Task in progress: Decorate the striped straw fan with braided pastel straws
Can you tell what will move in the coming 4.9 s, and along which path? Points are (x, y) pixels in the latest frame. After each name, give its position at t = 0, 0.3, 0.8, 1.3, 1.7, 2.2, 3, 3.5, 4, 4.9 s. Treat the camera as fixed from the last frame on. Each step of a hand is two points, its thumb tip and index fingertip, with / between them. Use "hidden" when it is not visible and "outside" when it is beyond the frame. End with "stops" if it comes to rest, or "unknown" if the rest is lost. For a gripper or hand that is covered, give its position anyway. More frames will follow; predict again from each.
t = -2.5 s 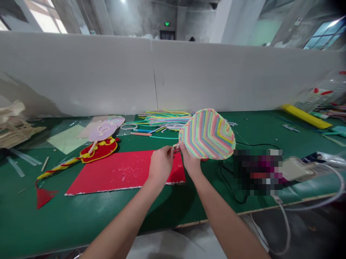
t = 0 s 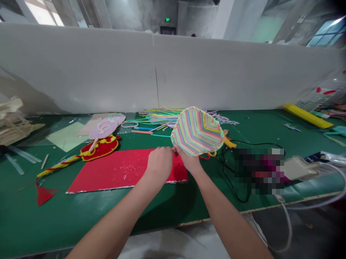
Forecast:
pastel striped straw fan: (196, 132) (209, 133) (208, 132) (193, 132) (185, 135) (196, 131) (196, 131) (190, 134) stops
left hand: (169, 152)/(168, 156) (177, 148)/(179, 148) (178, 146)/(178, 143) (170, 157)/(173, 158) (169, 157)/(168, 163) (176, 165)/(179, 163) (174, 158)/(177, 156) (172, 160)/(177, 162) (173, 163)/(174, 170) (170, 159)/(175, 166)

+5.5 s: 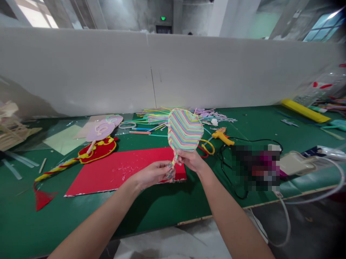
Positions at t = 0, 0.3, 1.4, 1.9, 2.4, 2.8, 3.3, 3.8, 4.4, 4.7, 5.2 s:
pastel striped straw fan: (185, 132) (184, 131) (213, 133) (205, 132) (202, 129) (198, 130) (194, 133) (188, 135) (179, 137) (178, 137) (182, 134)
left hand: (171, 168)/(173, 172) (173, 168)/(170, 172) (174, 142)/(176, 144) (174, 143)/(174, 144) (178, 149)/(176, 151) (175, 152)/(174, 155) (170, 154)/(172, 154) (169, 157)/(171, 157) (169, 171)/(170, 176) (169, 169)/(170, 177) (171, 166)/(169, 172)
right hand: (177, 152)/(179, 156) (177, 153)/(179, 156) (186, 140)/(182, 144) (188, 136)/(186, 137) (186, 137)/(185, 139) (184, 139)/(184, 142) (181, 141)/(180, 143) (178, 144)/(178, 146) (174, 153)/(175, 153) (175, 153)/(176, 155) (173, 151)/(175, 154)

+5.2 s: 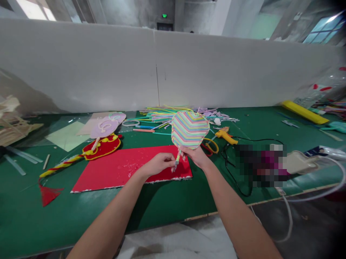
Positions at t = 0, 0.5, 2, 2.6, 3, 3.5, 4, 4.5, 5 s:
pastel striped straw fan: (189, 132) (197, 129) (202, 128) (201, 128) (199, 128) (196, 129) (193, 130) stops
left hand: (178, 163)/(176, 169) (174, 157)/(173, 159) (173, 151)/(174, 155) (172, 152)/(172, 154) (175, 158)/(175, 160) (178, 159)/(177, 163) (178, 160)/(176, 165) stops
right hand: (181, 148)/(181, 152) (182, 143)/(182, 149) (185, 141)/(184, 147) (184, 142)/(183, 146) (184, 143)/(183, 145) (183, 143)/(184, 146) (182, 145)/(183, 147) stops

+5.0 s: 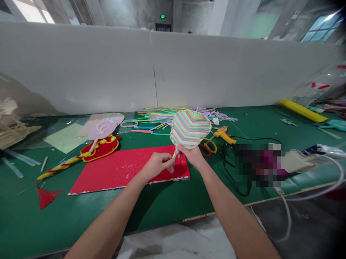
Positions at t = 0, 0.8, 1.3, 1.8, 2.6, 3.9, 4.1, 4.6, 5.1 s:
pastel striped straw fan: (190, 130) (186, 132) (186, 133) (181, 134) (175, 143) (169, 147) stops
left hand: (175, 160)/(174, 167) (176, 159)/(176, 164) (176, 157)/(179, 161) (175, 152)/(176, 154) (171, 151)/(170, 149) (170, 148)/(167, 145) stops
right hand: (177, 146)/(178, 151) (177, 147)/(178, 151) (184, 140)/(183, 132) (178, 143)/(179, 133) (178, 146)/(177, 138) (176, 146)/(174, 140) stops

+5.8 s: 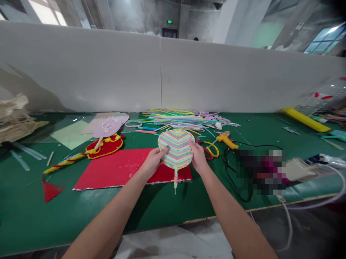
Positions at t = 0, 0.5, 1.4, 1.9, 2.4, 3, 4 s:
pastel striped straw fan: (176, 150) (175, 152) (172, 152) (172, 155) (172, 150) (168, 140) (170, 152)
left hand: (170, 148)/(172, 149) (162, 143)/(165, 147) (159, 143)/(163, 146) (156, 140)/(163, 142) (146, 136)/(161, 139) (153, 138)/(158, 139) (160, 142)/(162, 143)
right hand: (190, 141)/(184, 140) (196, 138)/(185, 141) (192, 141)/(186, 146) (185, 143)/(181, 141) (186, 142)/(182, 140) (181, 145)/(179, 142) (181, 147)/(181, 144)

